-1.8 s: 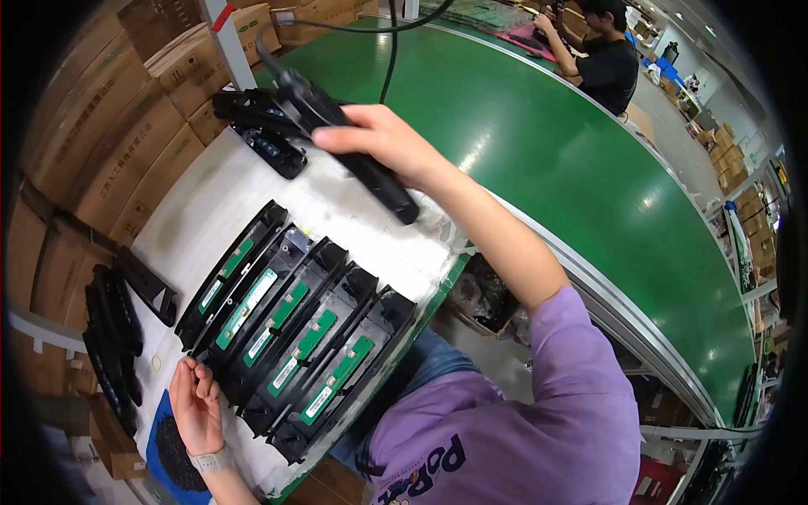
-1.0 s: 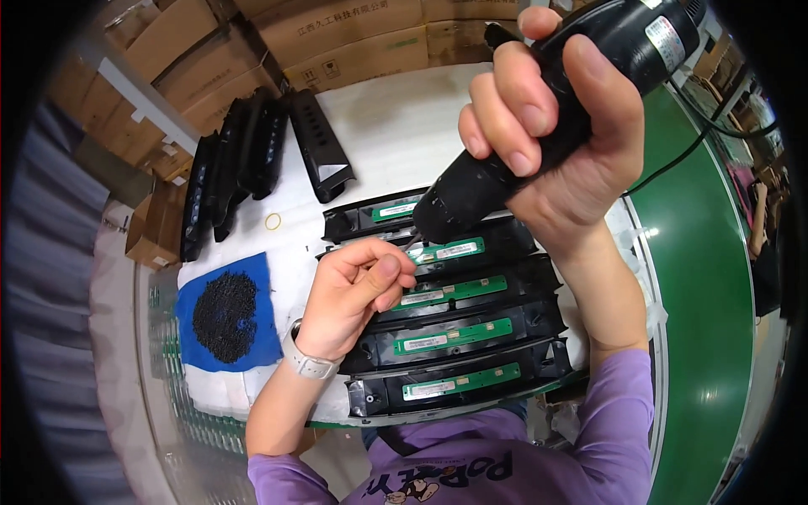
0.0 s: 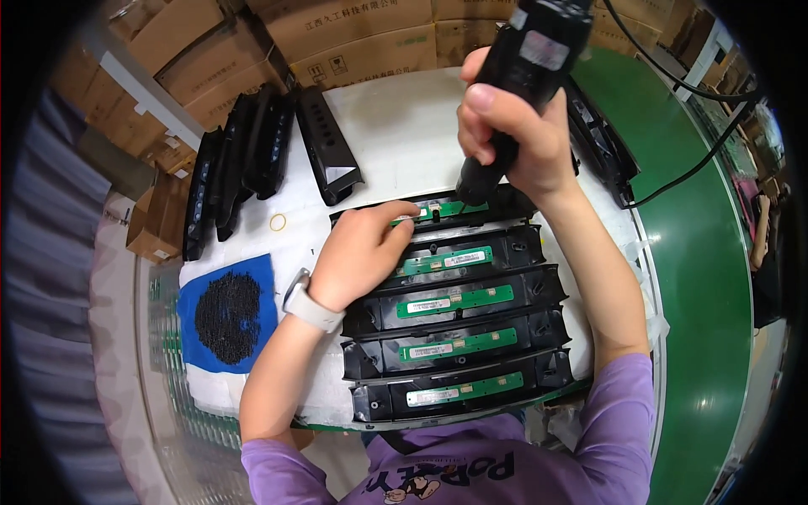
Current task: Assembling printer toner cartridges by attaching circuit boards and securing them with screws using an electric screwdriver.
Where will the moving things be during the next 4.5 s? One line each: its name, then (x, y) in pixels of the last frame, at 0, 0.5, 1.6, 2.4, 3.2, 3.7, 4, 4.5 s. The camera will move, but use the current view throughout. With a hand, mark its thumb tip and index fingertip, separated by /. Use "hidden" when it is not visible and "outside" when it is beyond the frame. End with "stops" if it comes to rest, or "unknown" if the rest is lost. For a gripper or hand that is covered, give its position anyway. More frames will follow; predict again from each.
black corded electric screwdriver: (520, 91) (481, 104) (524, 184) (508, 274) (563, 143) (576, 149) (579, 146) (565, 141)
left hand: (408, 220)/(414, 213) (408, 225)/(421, 212) (187, 325)/(199, 313) (305, 277)/(335, 272) (391, 284)/(406, 277) (380, 275)/(389, 278) (377, 275)/(388, 279) (382, 279)/(387, 286)
right hand: (474, 92)/(462, 73) (432, 118)/(435, 105) (567, 173)/(525, 105) (625, 262)/(549, 146) (488, 205)/(472, 173) (552, 244)/(510, 166) (542, 227)/(516, 183) (526, 203)/(501, 172)

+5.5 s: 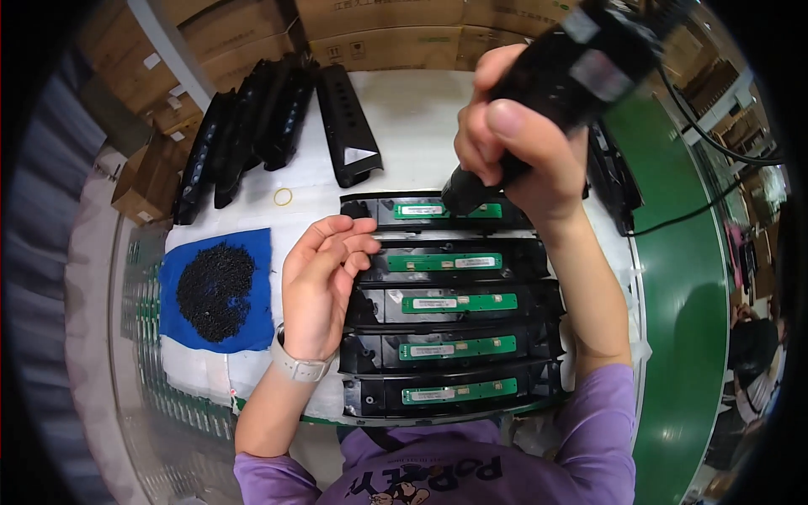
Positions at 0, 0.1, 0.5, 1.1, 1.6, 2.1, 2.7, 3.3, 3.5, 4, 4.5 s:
black corded electric screwdriver: (549, 104) (512, 96) (491, 108) (477, 124) (564, 174) (569, 180) (449, 91) (400, 102) (401, 110) (590, 166) (601, 197)
left hand: (332, 225)/(353, 216) (336, 229)/(356, 219) (360, 237)/(384, 247) (391, 254)/(400, 261) (391, 257)/(390, 266) (398, 266)/(402, 281) (321, 223)/(330, 211) (331, 218)/(357, 231) (351, 229)/(371, 254) (380, 246)/(393, 244) (406, 268)/(413, 271)
right hand: (493, 111)/(475, 74) (456, 112)/(446, 94) (431, 133)/(435, 108) (409, 168)/(419, 136) (679, 150)/(588, 68) (665, 168)/(569, 89) (392, 110)/(390, 88) (345, 146)/(363, 141) (345, 157)/(358, 145) (674, 162)/(604, 92) (675, 207)/(604, 127)

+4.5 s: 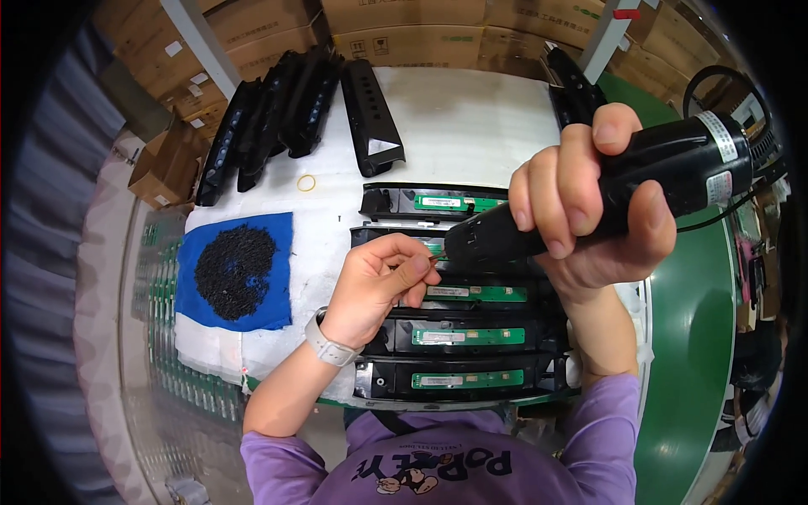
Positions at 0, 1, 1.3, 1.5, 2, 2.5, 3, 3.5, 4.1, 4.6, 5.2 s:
black corded electric screwdriver: (603, 189) (590, 133) (578, 128) (579, 129) (612, 177) (620, 192) (646, 188) (636, 185) (639, 196) (623, 182) (564, 171)
left hand: (424, 255)/(430, 259) (393, 239)/(411, 235) (399, 233)/(417, 236) (400, 233)/(419, 245) (400, 241)/(427, 241) (414, 267)/(429, 273) (405, 251)/(416, 260) (406, 264)/(413, 281) (396, 266)/(404, 283) (395, 242)/(405, 266) (411, 278)/(439, 256)
right hand: (671, 201)/(608, 128) (561, 125)/(554, 110) (540, 128)/(544, 124) (538, 133)/(543, 137) (570, 198)/(551, 160) (587, 205)/(565, 165) (635, 214)/(603, 183) (627, 210)/(590, 171) (628, 228)/(594, 190) (611, 161)/(562, 128) (505, 193)/(504, 167)

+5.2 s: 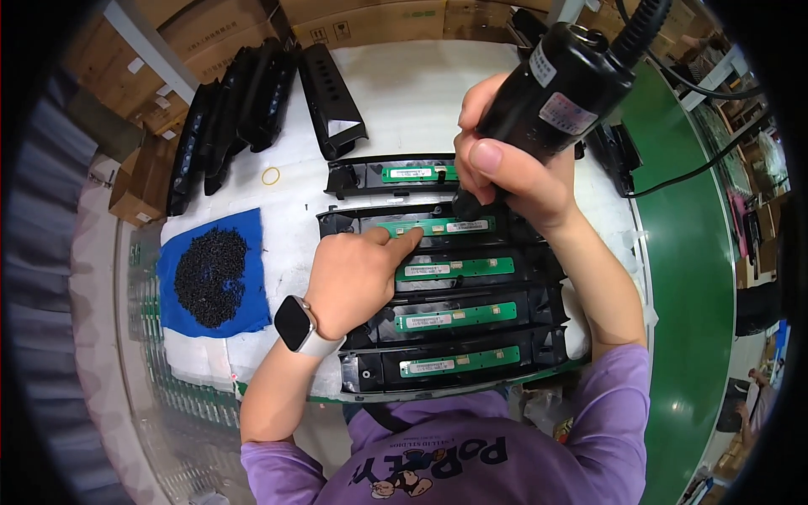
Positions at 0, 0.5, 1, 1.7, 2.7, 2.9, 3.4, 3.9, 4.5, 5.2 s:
black corded electric screwdriver: (537, 120) (505, 115) (624, 139) (591, 158) (458, 113) (451, 105) (525, 105) (609, 127) (536, 129) (381, 124)
left hand: (388, 259)/(415, 233) (399, 250)/(418, 237) (396, 234)/(407, 208) (412, 254)/(419, 229) (341, 203)/(354, 185) (347, 199)/(361, 187) (354, 208)/(372, 228) (376, 234)/(379, 226) (381, 214)/(395, 199) (309, 189)/(319, 167)
right hand: (470, 151)/(466, 124) (442, 153)/(452, 134) (683, 113)/(630, 51) (666, 113)/(617, 68) (394, 144)/(405, 140) (383, 142)/(403, 145) (453, 130)/(441, 94) (625, 102)/(563, 63) (586, 60)/(532, 36) (321, 181)/(333, 157)

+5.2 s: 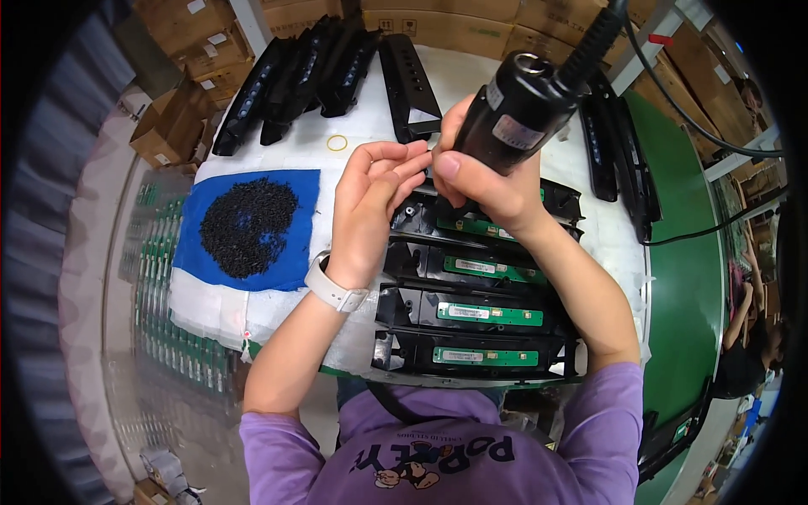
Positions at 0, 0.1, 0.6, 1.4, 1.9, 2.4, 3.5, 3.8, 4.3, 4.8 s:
black corded electric screwdriver: (505, 129) (500, 127) (611, 165) (655, 196) (661, 206) (651, 212) (636, 171) (633, 175) (620, 182) (646, 267)
left hand: (394, 164)/(406, 147) (395, 163)/(405, 150) (413, 168)/(457, 165) (471, 229)/(482, 231) (483, 249)/(490, 256) (481, 263)/(489, 264) (428, 197)/(447, 221) (426, 192)/(445, 214) (427, 193)/(446, 211) (469, 208)/(519, 236)
right hand: (441, 157)/(449, 141) (435, 161)/(444, 143) (581, 187)/(557, 132) (718, 195)/(679, 136) (721, 205)/(686, 144) (712, 212)/(672, 151) (614, 158)/(600, 146) (606, 170)/(596, 164) (576, 193)/(577, 173) (701, 299)/(670, 232)

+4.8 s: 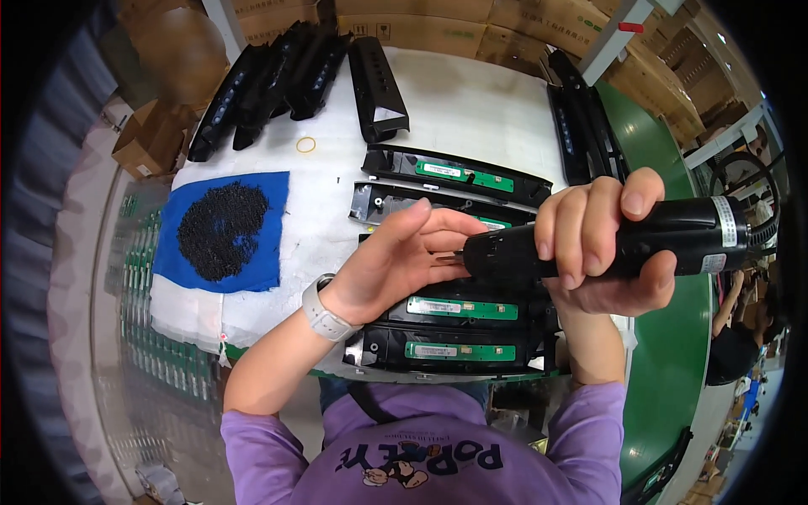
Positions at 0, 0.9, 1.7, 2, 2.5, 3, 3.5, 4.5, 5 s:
black corded electric screwdriver: (612, 242) (628, 240) (588, 191) (593, 213) (620, 230) (598, 249) (636, 206) (627, 232) (617, 228)
left hand: (427, 198)/(483, 225) (463, 266)/(471, 261) (457, 304)/(466, 263) (458, 296)/(465, 265) (401, 267)/(415, 249) (215, 221)/(211, 221) (414, 198)/(430, 205) (439, 243)/(445, 252) (450, 263)/(455, 271)
right hand: (678, 272)/(636, 203) (716, 253)/(678, 181) (550, 212)/(534, 189) (544, 261)/(535, 228) (667, 256)/(619, 201) (598, 294)/(568, 232) (702, 210)/(631, 141) (716, 249)/(671, 164) (708, 231)/(652, 156)

